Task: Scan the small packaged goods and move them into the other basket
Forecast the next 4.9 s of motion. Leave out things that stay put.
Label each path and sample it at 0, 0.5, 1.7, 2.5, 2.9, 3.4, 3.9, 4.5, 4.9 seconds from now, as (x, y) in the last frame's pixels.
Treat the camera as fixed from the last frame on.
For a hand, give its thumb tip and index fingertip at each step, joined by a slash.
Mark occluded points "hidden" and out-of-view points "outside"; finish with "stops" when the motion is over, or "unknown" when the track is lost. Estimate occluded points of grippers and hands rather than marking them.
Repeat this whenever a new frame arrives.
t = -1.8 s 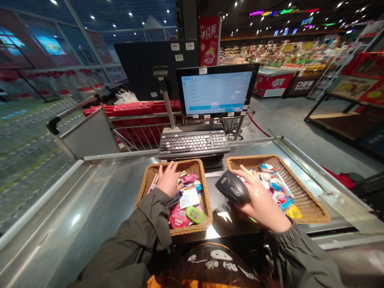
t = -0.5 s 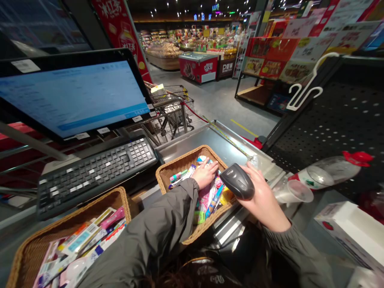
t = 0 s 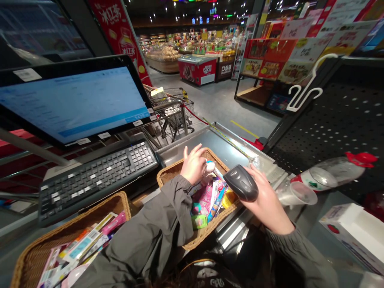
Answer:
black handheld barcode scanner: (241, 182) (197, 203) outside (100, 283) (108, 271) (115, 262) (129, 250) (206, 215) (243, 207)
small round white packaged item: (210, 167) (154, 173) (58, 247) (76, 238) (90, 230) (109, 217) (108, 213) stops
left hand: (206, 163)/(206, 167) (127, 179)/(130, 185) outside (16, 277)/(26, 280) (55, 251)/(63, 254) (89, 232)/(96, 233) (82, 238)/(89, 233) (161, 214)/(163, 203) (206, 207)/(209, 200)
right hand: (239, 193)/(239, 173) (200, 212)/(190, 192) outside outside/(99, 278) (125, 280)/(106, 267) (128, 272)/(113, 258) (141, 261)/(126, 244) (209, 230)/(202, 205) (243, 221)/(240, 196)

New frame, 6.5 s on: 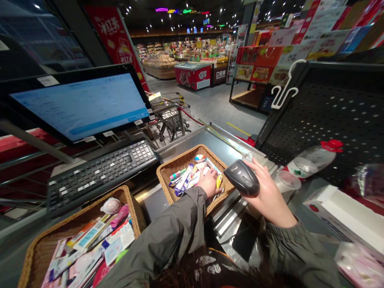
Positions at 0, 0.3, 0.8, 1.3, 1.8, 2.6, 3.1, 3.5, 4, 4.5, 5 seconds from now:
black handheld barcode scanner: (242, 178) (242, 178) (214, 180) (160, 209) (110, 248) (103, 255) (109, 247) (116, 241) (121, 235) (163, 194) (206, 167)
yellow oblong package: (219, 182) (216, 177) (185, 167) (121, 199) (74, 232) (68, 238) (72, 239) (87, 238) (99, 244) stops
left hand: (220, 189)/(217, 183) (212, 178)/(212, 178) (173, 174)/(174, 173) (92, 220)/(97, 213) (32, 268)/(43, 252) (24, 274)/(36, 260) (34, 274)/(44, 260) (63, 261)/(70, 257) (80, 262)/(88, 256) (110, 242)/(114, 227) (186, 196)/(191, 190)
right hand: (242, 188)/(241, 166) (241, 188)/(240, 167) (215, 191)/(212, 172) (167, 218)/(158, 202) (122, 256)/(108, 241) (114, 263)/(100, 249) (121, 255)/(105, 244) (128, 249)/(115, 238) (134, 244)/(119, 232) (168, 206)/(159, 190) (210, 177)/(204, 162)

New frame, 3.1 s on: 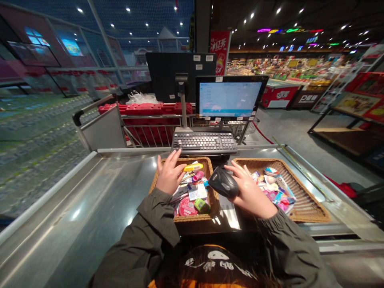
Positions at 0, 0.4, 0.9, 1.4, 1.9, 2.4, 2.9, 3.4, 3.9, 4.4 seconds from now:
black handheld barcode scanner: (224, 182) (224, 183) (226, 182) (263, 174) (308, 175) (317, 185) (312, 186) (287, 178) (251, 183) (223, 187)
yellow oblong package: (193, 167) (189, 173) (187, 181) stops
blue pen: hidden hidden hidden hidden (286, 198) (278, 189) (269, 179) (261, 169) (223, 161) (195, 167)
left hand: (184, 171)/(186, 168) (183, 176)/(185, 177) (182, 184)/(184, 184) (211, 182)/(214, 175) (265, 190)/(269, 188) (286, 200)/(292, 197) (272, 188)/(273, 193) (251, 168)/(249, 169) (212, 163)/(209, 162) (187, 171)/(185, 170)
right hand: (230, 192)/(222, 179) (231, 193)/(224, 180) (233, 193)/(225, 179) (266, 185)/(261, 169) (309, 186)/(306, 169) (320, 194)/(316, 178) (313, 194)/(309, 180) (291, 187)/(287, 171) (259, 191)/(250, 176) (230, 194)/(222, 182)

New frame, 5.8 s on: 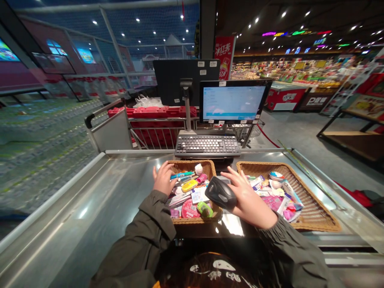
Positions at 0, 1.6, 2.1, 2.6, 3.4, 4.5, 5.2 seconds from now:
black handheld barcode scanner: (221, 194) (307, 186) (324, 192) (328, 192) (258, 178) (223, 186) (224, 186)
pink flat packet: (271, 202) (271, 202) (271, 202) (278, 197) (235, 162) (203, 167) (200, 174)
left hand: (176, 177)/(175, 177) (264, 189)/(270, 186) (285, 191)/(291, 189) (285, 186)/(289, 186) (225, 154)/(225, 159) (192, 162)/(194, 167) (189, 167)/(191, 172)
right hand: (225, 201)/(218, 184) (310, 197)/(305, 180) (326, 202)/(322, 187) (328, 201)/(326, 185) (267, 184)/(259, 173) (231, 193)/(224, 181) (231, 193)/(224, 179)

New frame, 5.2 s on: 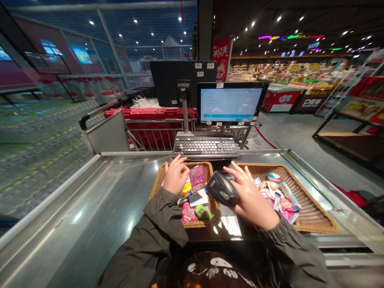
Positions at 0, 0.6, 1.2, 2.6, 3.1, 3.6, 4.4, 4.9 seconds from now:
black handheld barcode scanner: (222, 189) (224, 187) (241, 186) (319, 192) (318, 189) (269, 181) (215, 191) (214, 195)
pink flat packet: (197, 177) (200, 182) (202, 185) stops
pink flat packet: hidden hidden hidden hidden (276, 183) (237, 166) (194, 175) (193, 176)
right hand: (229, 196)/(222, 183) (230, 196)/(224, 181) (248, 195)/(241, 181) (323, 201)/(318, 185) (319, 195)/(317, 182) (275, 188)/(269, 177) (222, 198)/(214, 185) (222, 202)/(212, 187)

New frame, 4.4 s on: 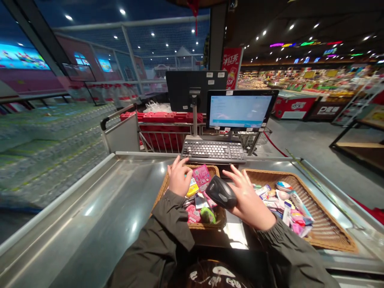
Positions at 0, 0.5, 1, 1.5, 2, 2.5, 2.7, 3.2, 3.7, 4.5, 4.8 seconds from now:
black handheld barcode scanner: (221, 193) (221, 196) (221, 194) (221, 192) (227, 190) (276, 191) (306, 193) (331, 200) (325, 197) (330, 199) (332, 200)
pink flat packet: (202, 176) (201, 178) (197, 177) (186, 177) (182, 183) stops
left hand: (190, 171)/(192, 176) (188, 172)/(190, 176) (185, 171)/(187, 175) (175, 172)/(178, 175) (175, 180)/(174, 179) (226, 182)/(226, 179) (249, 189)/(249, 186) (263, 192)/(263, 192) (259, 190)/(257, 188) (268, 193)/(268, 193) (271, 191)/(270, 196)
right hand: (229, 200)/(221, 187) (228, 204)/(219, 189) (229, 202)/(220, 187) (228, 201)/(220, 185) (233, 199)/(226, 185) (277, 202)/(273, 184) (305, 205)/(305, 184) (330, 210)/(329, 192) (324, 204)/(323, 187) (328, 207)/(327, 189) (330, 207)/(329, 189)

